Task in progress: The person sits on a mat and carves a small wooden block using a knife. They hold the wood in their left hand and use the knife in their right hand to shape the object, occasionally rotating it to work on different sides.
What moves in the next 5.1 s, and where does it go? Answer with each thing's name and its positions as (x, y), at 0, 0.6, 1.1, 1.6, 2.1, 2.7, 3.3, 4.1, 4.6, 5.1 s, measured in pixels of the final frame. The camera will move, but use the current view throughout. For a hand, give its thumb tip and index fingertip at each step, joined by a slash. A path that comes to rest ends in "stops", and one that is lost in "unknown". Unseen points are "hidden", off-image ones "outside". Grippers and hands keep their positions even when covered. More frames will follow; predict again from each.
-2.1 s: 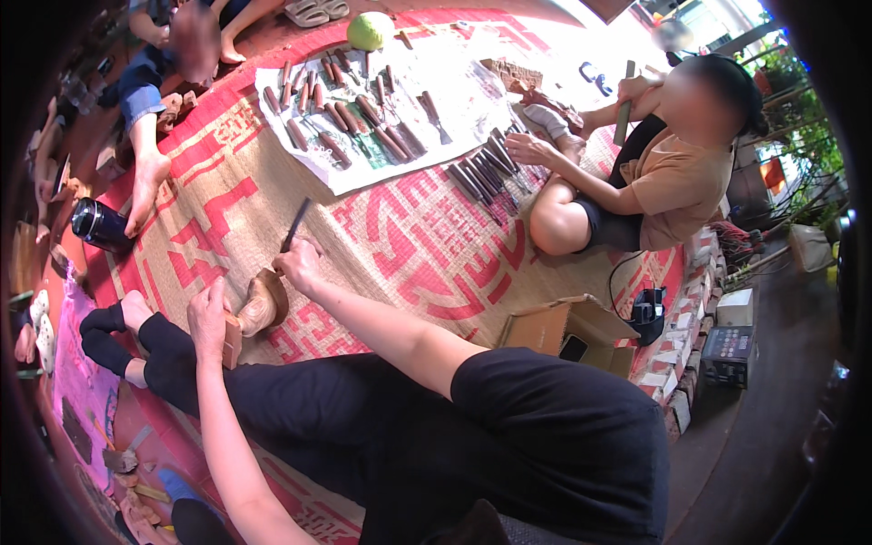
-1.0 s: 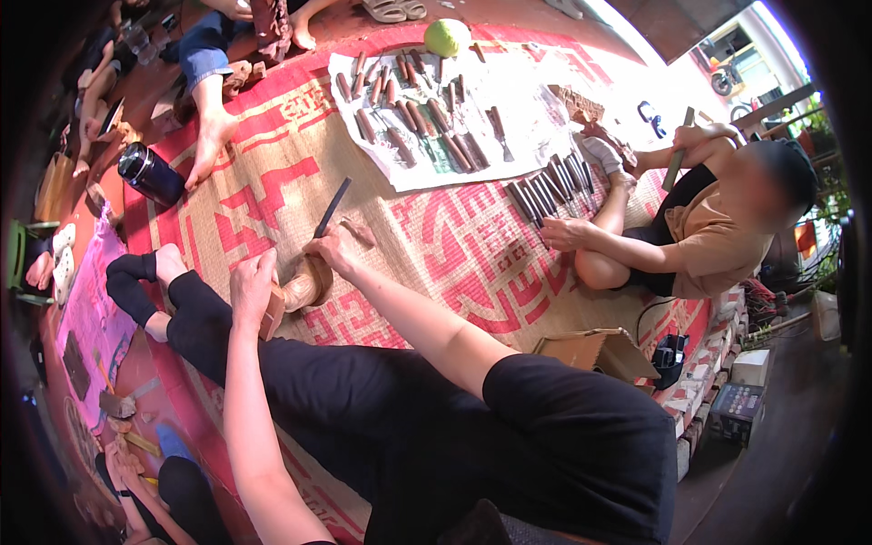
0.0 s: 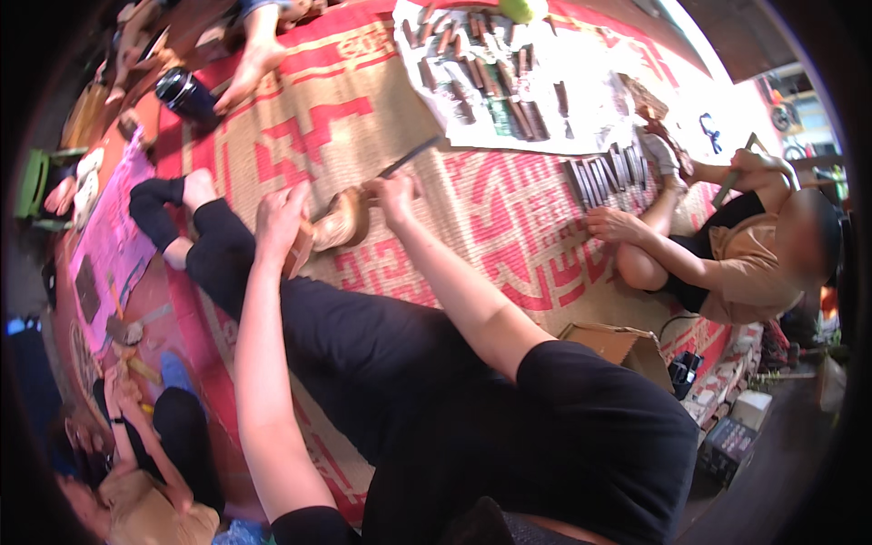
flat steel carving knife: (405, 159) (412, 166) (389, 157) (394, 159) (408, 152) (391, 161) (387, 166) (397, 171) (412, 157) (410, 158)
left hand: (303, 180)/(301, 212) (287, 187)/(291, 214) (297, 184)/(299, 212) stops

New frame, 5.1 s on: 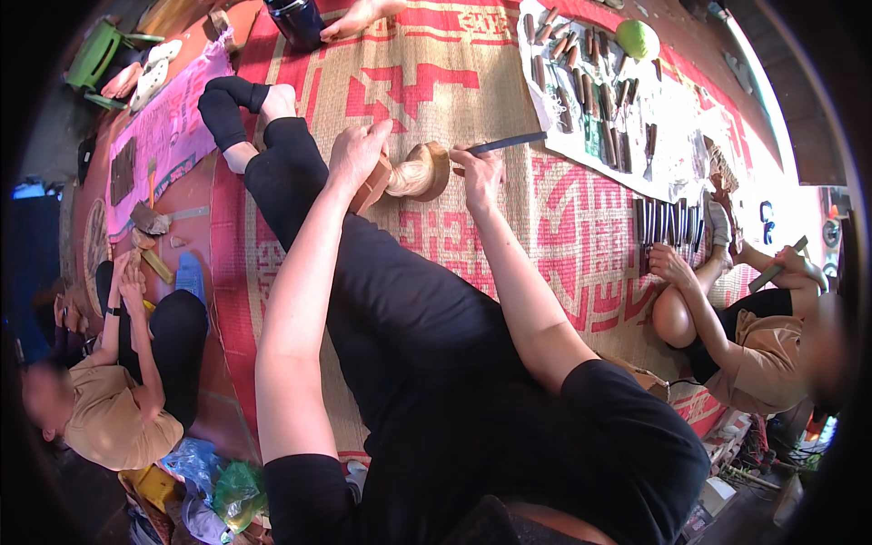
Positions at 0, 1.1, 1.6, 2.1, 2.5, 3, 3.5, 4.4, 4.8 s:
carved wooden bust: (407, 177) (406, 175) (399, 169) stops
flat steel carving knife: (503, 143) (507, 145) (517, 154) (506, 157) (499, 162) (469, 131) (467, 132) (474, 138) (478, 135)
left hand: (389, 123)/(381, 153) (387, 123)/(382, 152) (365, 122)/(364, 148) (357, 118)/(358, 144) (350, 117)/(353, 142) (348, 118)/(352, 143) (350, 118)/(354, 144) (359, 119)/(359, 147) (359, 119)/(362, 147)
right hand: (457, 152)/(459, 150) (470, 150)/(467, 156) (482, 166)/(484, 161) (472, 167)/(477, 165) (465, 173)/(469, 170) (430, 143)/(434, 138) (433, 143)/(437, 141) (440, 147)/(443, 146) (443, 144)/(448, 145)

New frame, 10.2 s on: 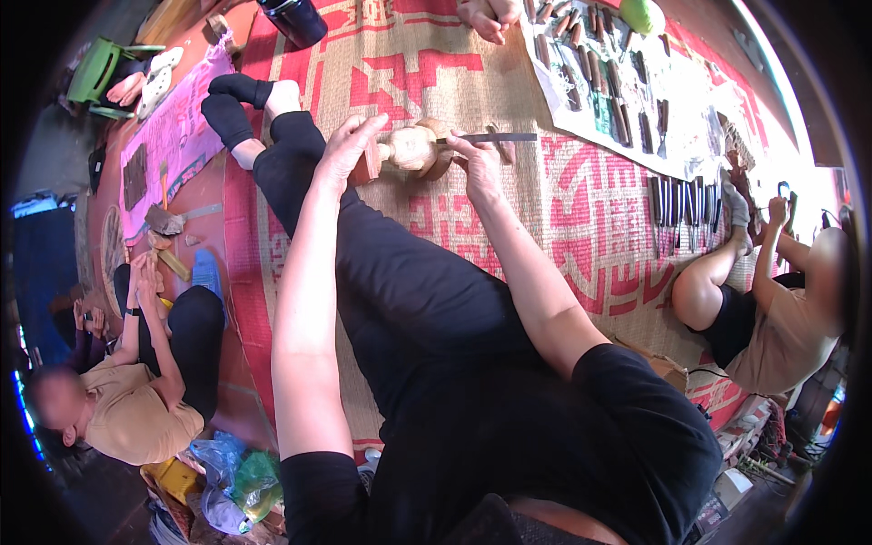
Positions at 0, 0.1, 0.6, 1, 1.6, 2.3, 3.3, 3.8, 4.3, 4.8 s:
flat steel carving knife: (489, 138) (486, 136) (487, 132) (485, 131) (486, 127) (484, 118) (489, 105) (472, 107) (485, 115) (488, 117)
right hand: (452, 139)/(456, 136) (448, 139)/(452, 136) (450, 138)/(456, 134) (450, 135)/(455, 134) (451, 131)/(456, 130) (447, 128)/(453, 127) (451, 120)/(454, 116) (448, 120)/(447, 117) (454, 125)/(455, 120) (453, 128)/(452, 126)

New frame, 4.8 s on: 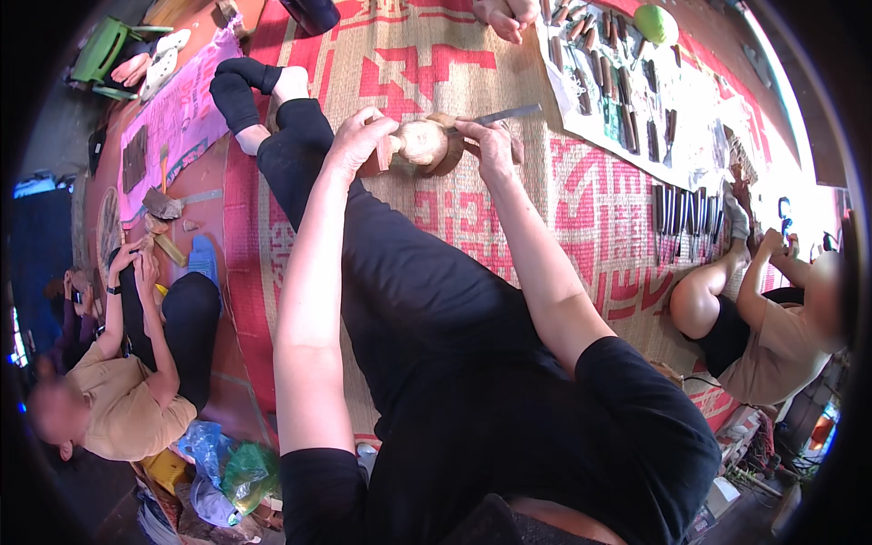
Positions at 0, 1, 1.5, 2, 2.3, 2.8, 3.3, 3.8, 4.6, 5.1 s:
flat steel carving knife: (499, 116) (520, 109) (521, 115) (526, 126) (512, 131) (522, 133) (520, 129) (513, 129) (529, 129) (531, 130)
right hand: (463, 125)/(462, 122) (478, 123)/(481, 122) (478, 124)/(482, 125) (481, 132)/(484, 130) (470, 137)/(475, 135) (482, 133)/(484, 131) (480, 130)/(482, 128) (473, 130)/(476, 129) (492, 125)/(493, 125) (495, 126)/(498, 126)

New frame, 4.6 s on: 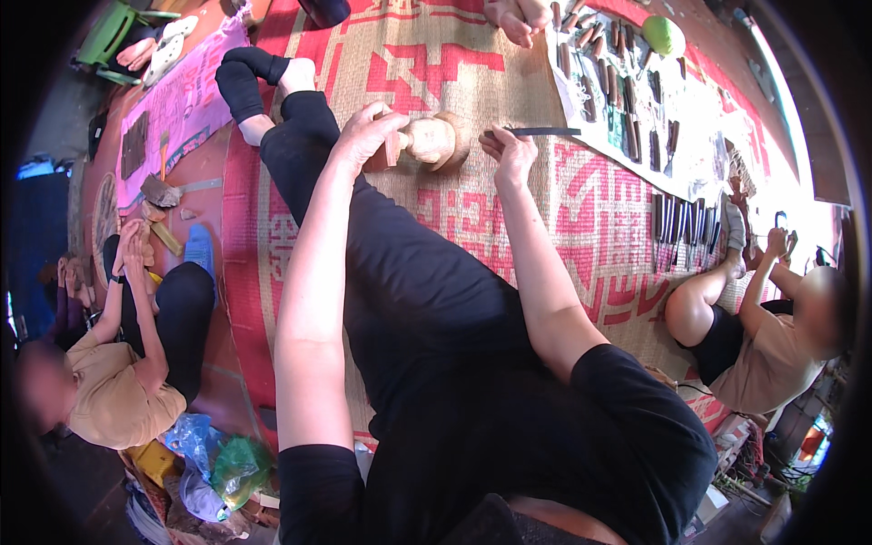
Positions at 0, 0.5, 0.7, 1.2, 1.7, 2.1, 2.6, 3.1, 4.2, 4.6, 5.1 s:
flat steel carving knife: (534, 132) (536, 133) (512, 123) (512, 123) (511, 126) (523, 129) (463, 128) (448, 135) (535, 131) (533, 151) (532, 147)
right hand: (497, 126)/(499, 126) (501, 127)/(503, 127) (474, 124)/(476, 124) (475, 125)/(478, 125) (474, 129)/(476, 127) (492, 152)/(498, 153) (467, 174)/(468, 170) (484, 155)/(485, 152) (500, 133)/(503, 131) (497, 155)/(502, 153) (493, 155)/(497, 151)

